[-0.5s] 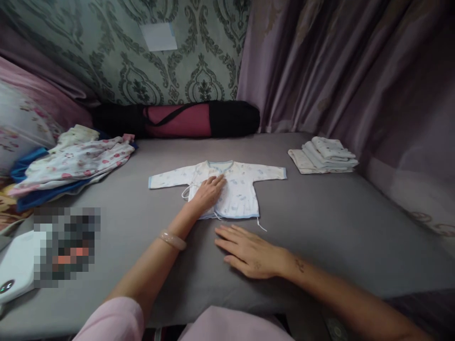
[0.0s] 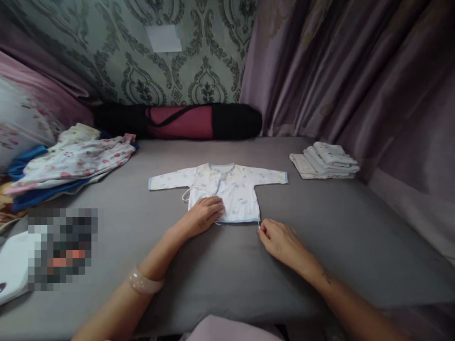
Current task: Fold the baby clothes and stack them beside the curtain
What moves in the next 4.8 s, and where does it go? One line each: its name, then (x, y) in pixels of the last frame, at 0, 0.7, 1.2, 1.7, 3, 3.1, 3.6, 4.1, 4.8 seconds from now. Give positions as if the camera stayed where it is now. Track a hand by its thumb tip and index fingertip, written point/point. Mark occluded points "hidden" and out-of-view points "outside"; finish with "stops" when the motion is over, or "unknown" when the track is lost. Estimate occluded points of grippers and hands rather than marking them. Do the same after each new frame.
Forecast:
left hand: (222, 215)/(226, 211) (226, 212)/(221, 196) (226, 215)/(221, 199) (225, 216)/(222, 201) stops
right hand: (262, 232)/(264, 238) (227, 197)/(227, 184) (214, 188)/(217, 176) (208, 164)/(210, 166) (225, 166)/(226, 162) (226, 165)/(225, 164) (221, 174)/(222, 177) (226, 169)/(222, 171) (228, 175)/(221, 176)

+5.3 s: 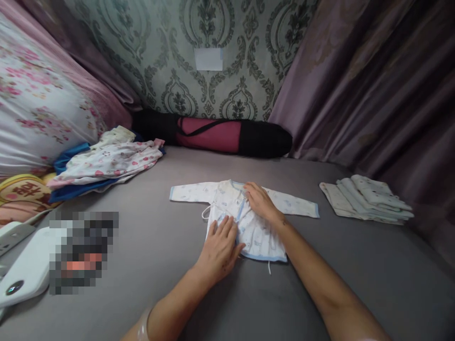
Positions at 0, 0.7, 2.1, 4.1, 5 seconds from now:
left hand: (242, 243)/(239, 224) (239, 241)/(237, 221) (234, 224)/(232, 207) (276, 211)/(270, 193) (262, 203)/(265, 191)
right hand: (246, 192)/(241, 187) (259, 198)/(264, 188) (252, 223)/(253, 205) unknown

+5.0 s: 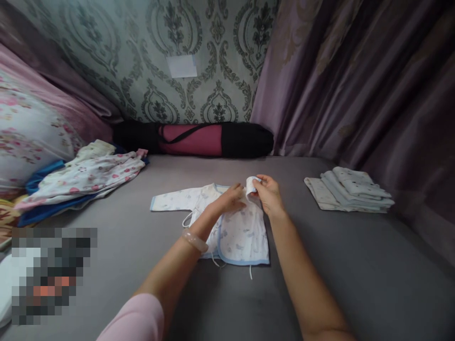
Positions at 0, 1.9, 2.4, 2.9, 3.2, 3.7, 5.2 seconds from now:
white baby shirt with blue trim: (229, 223) (227, 225) (224, 224) (221, 224) (219, 225) (224, 225) (226, 224)
left hand: (245, 204)/(248, 191) (162, 202)/(157, 204) unknown
right hand: (252, 180)/(255, 177) (226, 204)/(227, 193) (190, 201)/(200, 189) (190, 202)/(202, 189) (217, 186)/(214, 185) (237, 185)/(229, 193) (227, 204)/(232, 192)

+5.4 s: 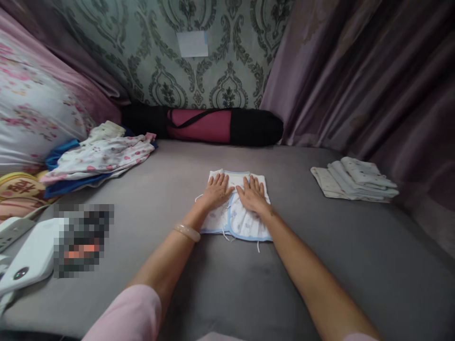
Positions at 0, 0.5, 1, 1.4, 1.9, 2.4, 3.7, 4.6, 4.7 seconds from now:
white baby shirt with blue trim: (236, 205) (236, 205) (236, 205) (236, 205) (237, 204) (238, 204) (239, 182) stops
left hand: (233, 187)/(227, 176) (226, 202)/(222, 187) (235, 232)/(233, 208) (205, 243)/(212, 229) (197, 234)/(211, 231) (198, 228)/(210, 222) (213, 170)/(215, 169) (214, 167)/(214, 165) (216, 167)/(214, 165)
right hand: (240, 186)/(246, 177) (246, 203)/(245, 188) (238, 228)/(232, 209) (272, 248)/(259, 235) (279, 239)/(265, 232) (280, 239)/(264, 231) (271, 176)/(266, 174) (264, 174)/(264, 176) (265, 174)/(265, 176)

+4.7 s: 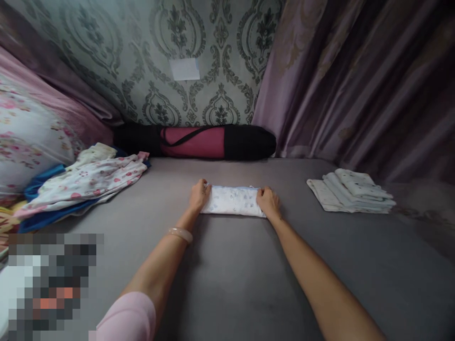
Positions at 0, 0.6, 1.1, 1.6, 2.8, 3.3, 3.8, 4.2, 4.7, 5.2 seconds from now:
left hand: (210, 185)/(209, 183) (205, 212)/(200, 215) (201, 211)/(197, 215) (227, 199)/(230, 192) (217, 199)/(211, 189) (209, 201)/(207, 192) (208, 201)/(207, 192) (207, 201)/(207, 192) (204, 199)/(205, 192) (199, 197)/(202, 190)
right hand: (261, 190)/(261, 192) (263, 213)/(265, 215) (265, 210)/(271, 218) (229, 201)/(227, 192) (254, 198)/(257, 188) (244, 198)/(247, 187) (242, 196)/(245, 187) (227, 200)/(229, 189) (215, 199)/(217, 188) (207, 197)/(211, 187)

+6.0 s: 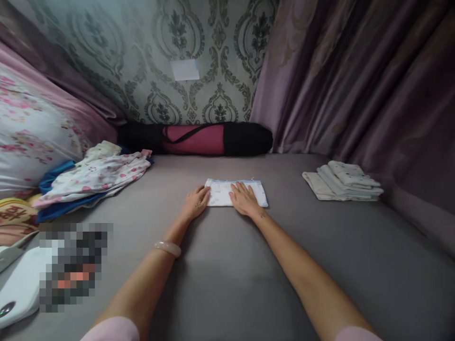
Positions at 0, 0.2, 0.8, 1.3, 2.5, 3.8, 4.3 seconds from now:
white baby shirt with blue trim: (232, 193) (232, 193) (238, 194) (236, 193) (219, 191) (216, 192) (213, 192)
left hand: (209, 193)/(210, 188) (208, 194)/(210, 188) (216, 189)/(219, 185) (234, 188)/(235, 185) (210, 190)/(213, 188) (206, 192)/(204, 190) (200, 190)/(203, 189)
right hand: (231, 193)/(232, 185) (250, 192)/(251, 185) (258, 193)/(262, 192) (255, 188)/(258, 194) unknown

